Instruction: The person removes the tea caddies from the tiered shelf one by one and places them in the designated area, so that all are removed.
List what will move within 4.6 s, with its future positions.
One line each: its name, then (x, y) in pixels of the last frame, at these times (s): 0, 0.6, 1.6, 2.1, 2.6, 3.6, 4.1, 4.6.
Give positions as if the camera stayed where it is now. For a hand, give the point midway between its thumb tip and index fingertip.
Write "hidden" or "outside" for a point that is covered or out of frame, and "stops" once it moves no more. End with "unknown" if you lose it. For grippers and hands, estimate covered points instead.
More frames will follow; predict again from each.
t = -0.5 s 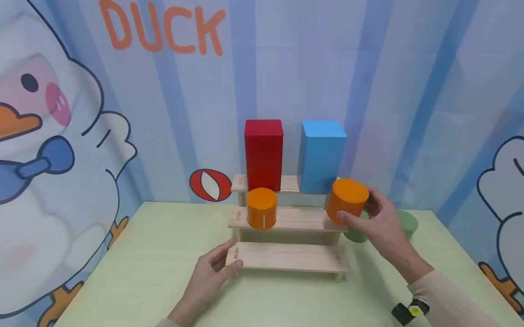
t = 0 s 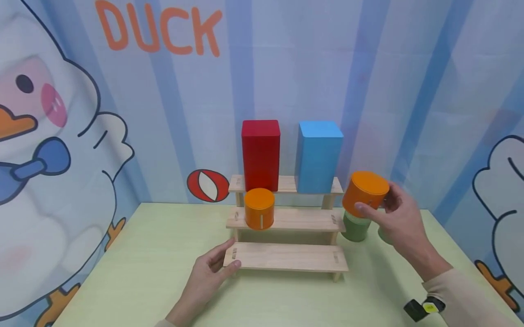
orange round tea caddy: (365, 194) (392, 197) (415, 214) (414, 227) (413, 238) (406, 247) stops
right hand: (355, 190) (380, 193) (398, 205) (400, 218) (401, 227) (397, 235) stops

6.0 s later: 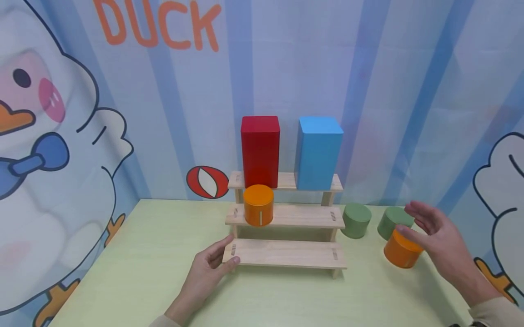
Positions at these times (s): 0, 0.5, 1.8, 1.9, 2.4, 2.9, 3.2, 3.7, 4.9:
right hand: (392, 207) (368, 191) (292, 193) (288, 194) (274, 197) (266, 199) (262, 199) stops

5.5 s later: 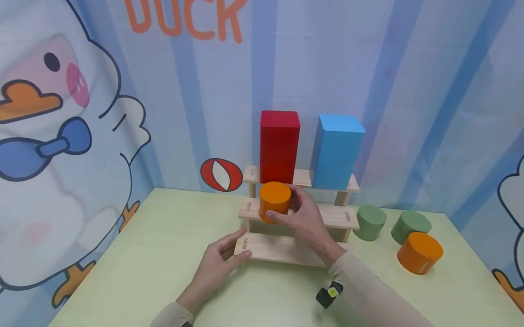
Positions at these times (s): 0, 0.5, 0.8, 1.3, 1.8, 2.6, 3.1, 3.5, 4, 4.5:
orange round tea caddy: (274, 203) (275, 202) (275, 203) (284, 193) (306, 176) (376, 163) (391, 181) (389, 200) (386, 219) (377, 236)
right hand: (272, 195) (273, 195) (273, 195) (281, 186) (303, 172) (365, 160) (382, 177) (380, 193) (377, 209) (369, 226)

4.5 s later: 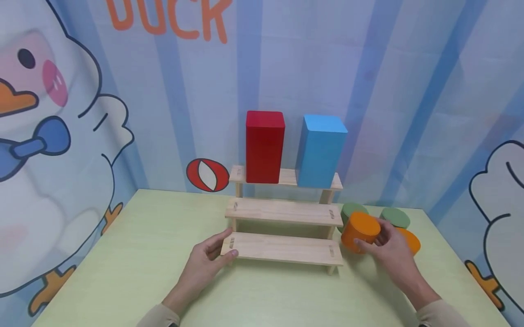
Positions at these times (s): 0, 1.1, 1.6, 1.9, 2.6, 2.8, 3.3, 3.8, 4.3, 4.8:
orange round tea caddy: (360, 233) (357, 243) stops
right hand: (353, 223) (349, 233) (350, 231) (349, 229) (359, 204) (359, 192) (344, 168) (334, 158) (323, 156) (316, 156)

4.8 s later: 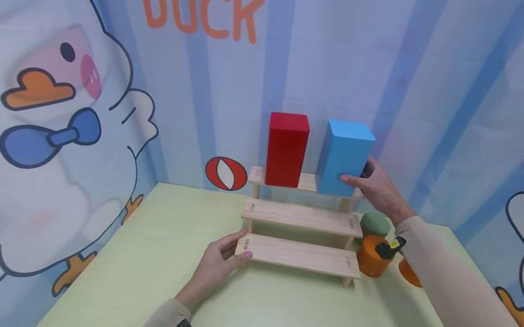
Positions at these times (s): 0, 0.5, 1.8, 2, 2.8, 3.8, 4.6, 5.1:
light blue rectangular tea caddy: (345, 158) (344, 157) (344, 158) (344, 158) (344, 159) (396, 149) (464, 182) (481, 222)
right hand: (338, 162) (337, 160) (337, 164) (337, 164) (336, 164) (380, 154) (444, 183) (456, 216)

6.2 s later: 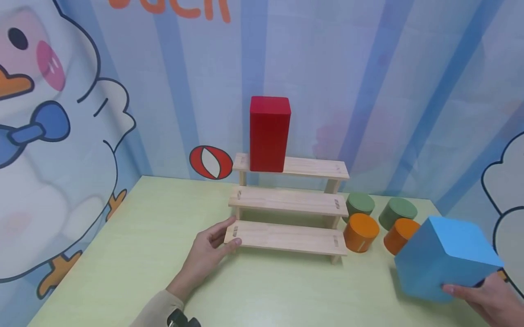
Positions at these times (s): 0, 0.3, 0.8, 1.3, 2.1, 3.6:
light blue rectangular tea caddy: (446, 259) (441, 266) (437, 266) (436, 266) (431, 273) (431, 273)
right hand: (430, 251) (429, 261) (423, 261) (422, 260) (443, 237) (362, 136)

